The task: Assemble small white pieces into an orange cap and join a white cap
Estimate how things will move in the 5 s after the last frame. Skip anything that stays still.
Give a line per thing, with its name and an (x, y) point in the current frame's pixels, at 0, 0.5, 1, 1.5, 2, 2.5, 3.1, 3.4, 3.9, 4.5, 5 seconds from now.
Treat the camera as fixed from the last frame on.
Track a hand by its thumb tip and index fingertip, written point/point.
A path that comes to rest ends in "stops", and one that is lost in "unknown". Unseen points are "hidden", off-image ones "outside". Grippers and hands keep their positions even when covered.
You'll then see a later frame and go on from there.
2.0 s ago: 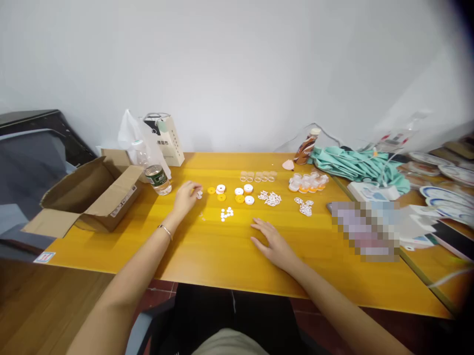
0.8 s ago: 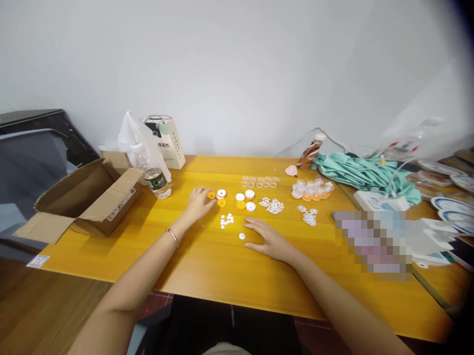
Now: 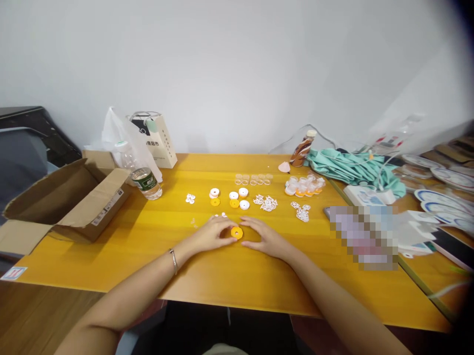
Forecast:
left hand: (238, 240)/(241, 229) (237, 239)/(239, 229) (234, 231)/(238, 222) (197, 213)/(199, 211) (193, 223)/(192, 222) (230, 224)/(231, 225) (235, 227)/(237, 228) (232, 229)/(236, 223) (233, 230)/(237, 225) (233, 231)/(238, 229) (233, 232)/(238, 230)
right hand: (245, 243)/(239, 223) (242, 239)/(239, 225) (238, 233)/(235, 222) stops

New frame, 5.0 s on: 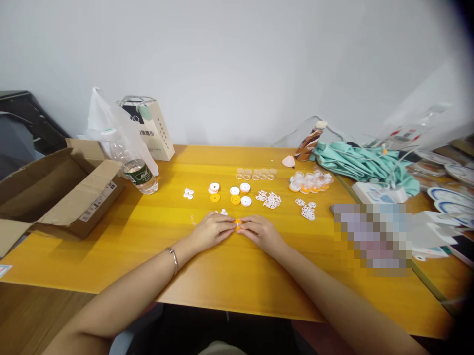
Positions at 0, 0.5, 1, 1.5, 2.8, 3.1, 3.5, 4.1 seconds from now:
tiny white gear: hidden hidden hidden hidden (218, 214) (221, 217) (226, 220) (234, 226)
left hand: (234, 231)/(238, 228) (235, 232)/(239, 228) (234, 234)/(237, 230) (213, 215)/(218, 210) (219, 213)/(219, 215) (231, 226)/(233, 227) (232, 229)/(234, 228) (214, 224)/(217, 219)

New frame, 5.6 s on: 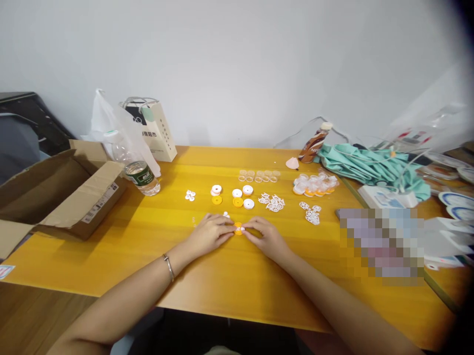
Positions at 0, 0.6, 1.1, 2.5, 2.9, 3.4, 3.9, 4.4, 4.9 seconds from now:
orange cap: (239, 228) (239, 228) (239, 229) (244, 226) (244, 225) (249, 223) stops
white cap: (237, 193) (237, 193) (237, 193) (237, 193) (238, 193) (241, 191) (241, 216) (242, 216) (244, 219)
tiny white gear: (243, 229) (242, 229) hidden (247, 228) (248, 227) (253, 224) stops
tiny white gear: hidden (238, 230) hidden (241, 226) (241, 225) (245, 222) (250, 221) (248, 223) (248, 225)
left hand: (233, 233)/(239, 230) (233, 233)/(239, 231) (233, 233)/(239, 232) (238, 234)/(243, 222) (246, 195)/(249, 186) (249, 191)/(255, 177) (238, 217)/(245, 211) (239, 218)/(246, 208) (240, 221)/(250, 211)
right hand: (244, 231)/(240, 229) (245, 231)/(241, 226) (244, 235)/(240, 234) (242, 235)/(241, 219) (243, 233)/(242, 219) (248, 230)/(248, 216) stops

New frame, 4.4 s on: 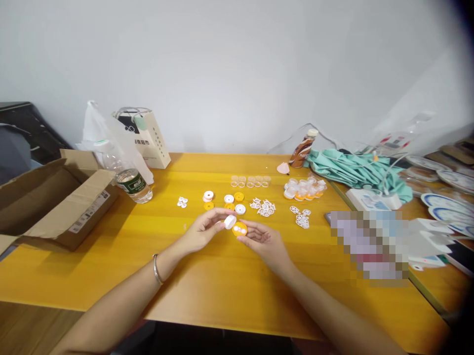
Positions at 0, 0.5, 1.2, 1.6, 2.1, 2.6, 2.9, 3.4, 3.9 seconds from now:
white cap: (230, 222) (233, 225) (235, 232) (236, 234) (234, 235) (233, 239) (233, 240) stops
left hand: (227, 223)/(234, 213) (228, 227)/(238, 216) (233, 236)/(244, 226) (233, 239)/(244, 228) (234, 239)/(241, 234) (232, 239)/(235, 241) (231, 240)/(234, 243) (232, 240)/(234, 246) (235, 236)/(239, 231)
right hand: (238, 238)/(238, 221) (237, 239)/(237, 223) (237, 241)/(239, 221) (236, 242)/(243, 232) (236, 235)/(238, 231) (232, 240)/(232, 237) (273, 208)/(273, 206) (294, 207)/(296, 209) (252, 224)/(253, 223)

